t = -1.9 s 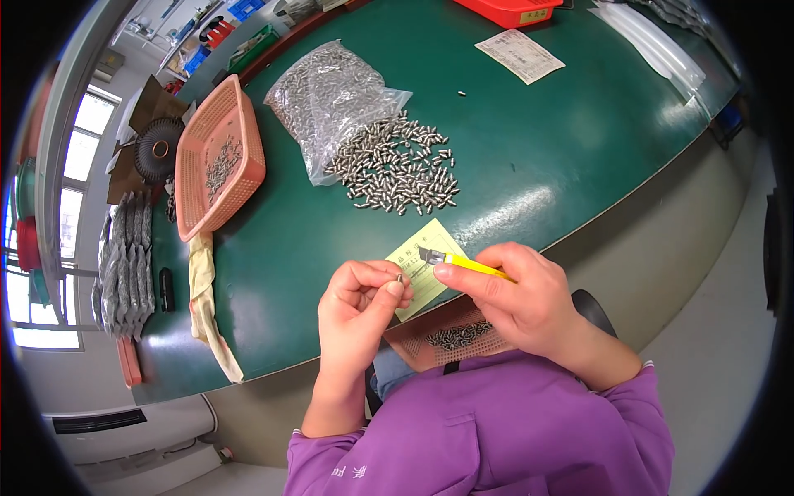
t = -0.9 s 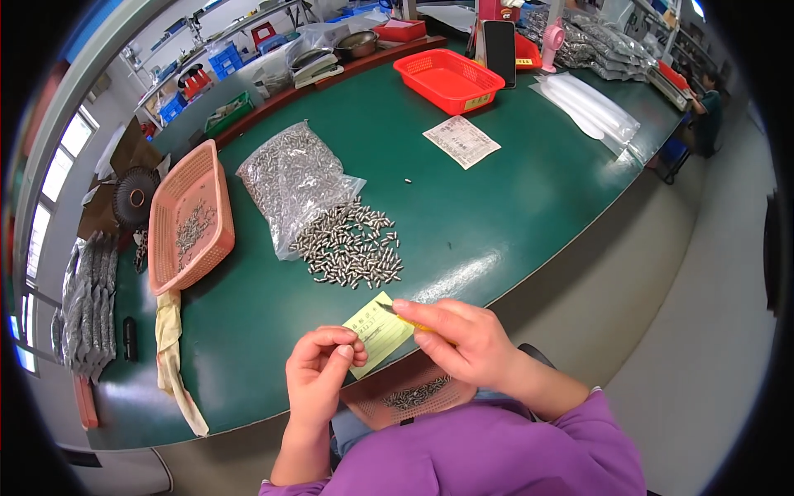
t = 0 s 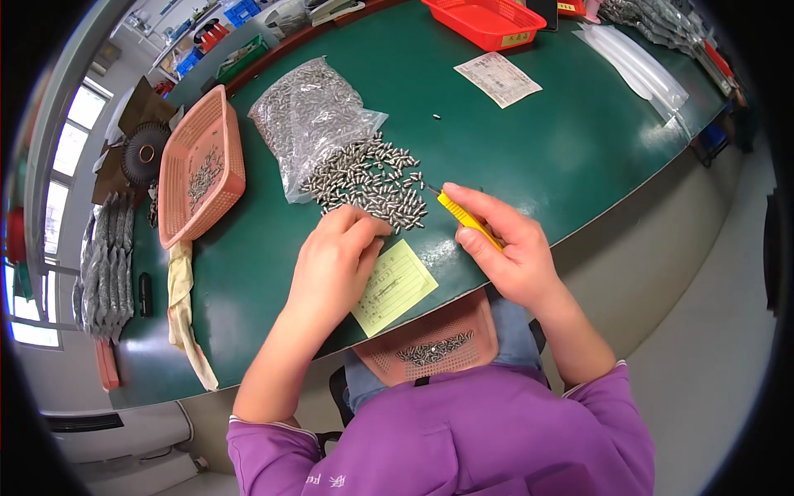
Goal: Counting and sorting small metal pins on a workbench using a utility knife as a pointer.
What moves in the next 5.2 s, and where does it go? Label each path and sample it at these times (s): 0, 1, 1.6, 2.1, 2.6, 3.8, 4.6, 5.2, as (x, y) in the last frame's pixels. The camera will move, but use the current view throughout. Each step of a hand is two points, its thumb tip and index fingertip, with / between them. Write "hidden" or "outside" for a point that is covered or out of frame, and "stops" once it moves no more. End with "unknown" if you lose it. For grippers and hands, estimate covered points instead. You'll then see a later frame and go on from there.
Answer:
yellow utility knife: (464, 216) (415, 311) (411, 311) (438, 297) (431, 300) (450, 289) (431, 308) (414, 312)
left hand: (373, 246)/(380, 234) (377, 306)/(370, 306) (378, 305)/(372, 305) (365, 246)/(359, 241) (372, 282)/(366, 280) (392, 301)/(384, 294) (381, 298)/(374, 295) (383, 305)/(376, 303)
right hand: (461, 232)/(449, 188) (437, 335)/(407, 299) (441, 340)/(406, 298) (454, 315)/(432, 274) (446, 319)/(424, 279) (461, 312)/(441, 267) (446, 327)/(424, 288) (436, 340)/(411, 301)

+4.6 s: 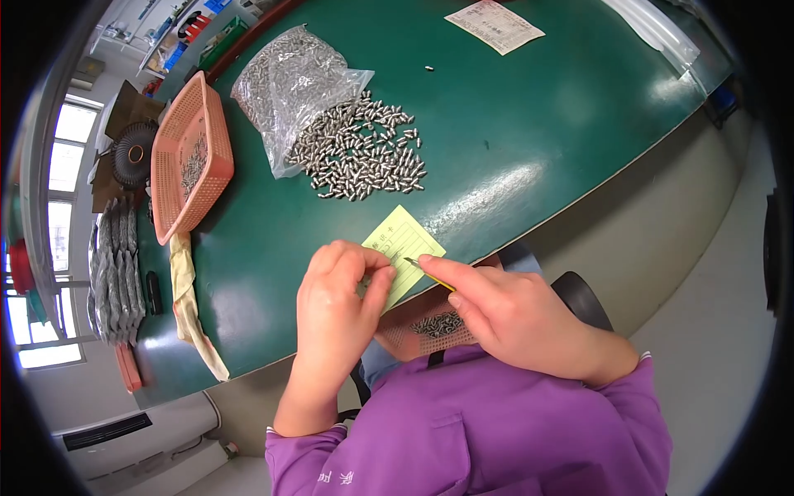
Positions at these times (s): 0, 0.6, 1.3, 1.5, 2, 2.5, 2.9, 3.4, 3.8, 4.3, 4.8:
yellow utility knife: (439, 280) (421, 285) (443, 271) (455, 260) (447, 270) (434, 279) (422, 284) (417, 285) (414, 283) (441, 272) (440, 274)
small metal pin: (393, 264) (395, 270) (424, 317) hidden hidden hidden hidden hidden hidden hidden hidden
left hand: (384, 272)/(376, 269) (388, 278)/(379, 277) (407, 309)/(401, 298) (364, 228)/(357, 221) (363, 238)/(358, 233) (386, 274)/(381, 266) (378, 278)/(376, 269) (379, 277)/(375, 276) (380, 277)/(375, 278) (352, 211)/(343, 207) (363, 238)/(357, 235)
right hand: (457, 300)/(430, 258) (447, 314)/(416, 273) (462, 294)/(430, 252) (471, 282)/(445, 232) (464, 293)/(438, 246) (450, 301)/(424, 259) (448, 310)/(414, 273) (444, 312)/(410, 272) (449, 317)/(410, 268) (460, 294)/(431, 246) (458, 296)/(431, 251)

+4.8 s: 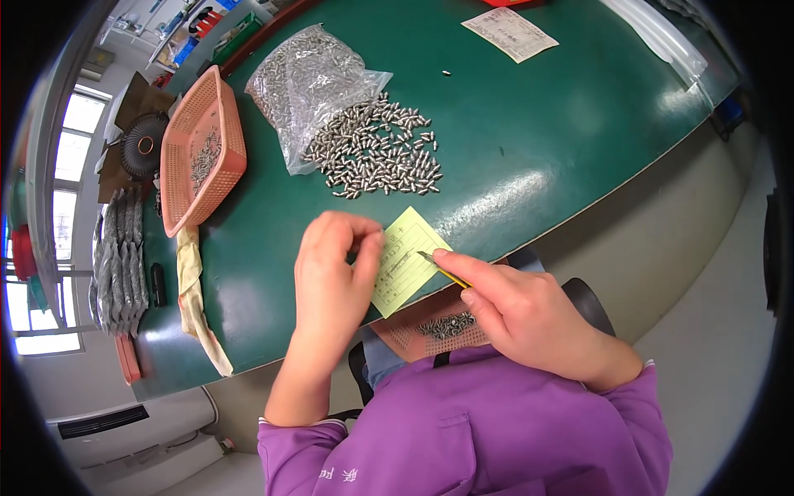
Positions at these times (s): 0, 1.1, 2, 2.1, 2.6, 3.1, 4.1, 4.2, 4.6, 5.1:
yellow utility knife: (452, 275) (427, 283) (460, 276) (457, 274) (432, 283) (426, 284) (455, 283) (448, 283) (430, 286) (433, 287)
left hand: (375, 238)/(370, 234) (398, 275)/(391, 270) (362, 200)/(357, 194) (362, 211)/(359, 207) (395, 276)/(387, 272) (398, 275)/(389, 275) (380, 229)/(375, 224) (386, 262)/(381, 256) (395, 279)/(386, 278) (398, 281)/(391, 280)
right hand: (468, 297)/(444, 252) (458, 316)/(426, 265) (475, 297)/(452, 251) (474, 297)/(448, 252) (455, 308)/(423, 267) (457, 319)/(425, 271) (468, 306)/(448, 261) (463, 307)/(441, 262) (454, 313)/(424, 272) (461, 324)/(430, 271)

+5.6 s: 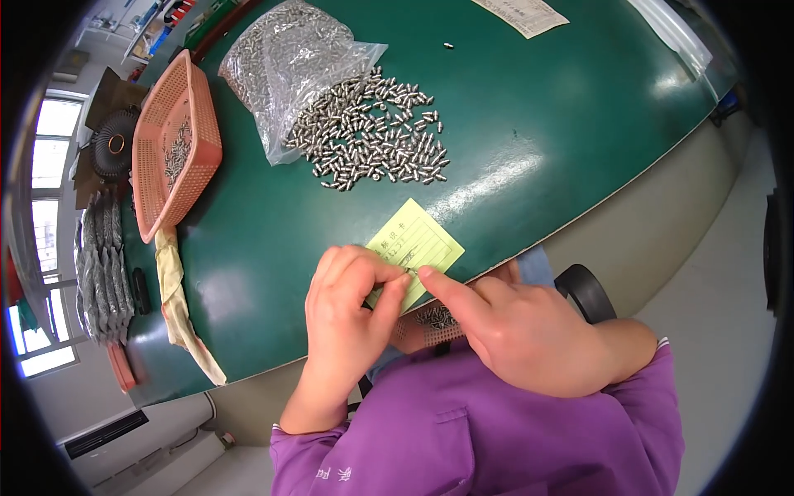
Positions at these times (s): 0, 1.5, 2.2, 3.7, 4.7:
yellow utility knife: (434, 286) (439, 286) (436, 288) (435, 289) (521, 133)
left hand: (399, 279)/(393, 280) (394, 277)/(387, 274) (402, 279)/(393, 284) (403, 282)/(394, 287) (273, 267)/(291, 270)
right hand: (466, 321)/(435, 269) (467, 318)/(437, 270) (469, 322)/(435, 270) (471, 325)/(436, 274) (514, 156)/(506, 97)

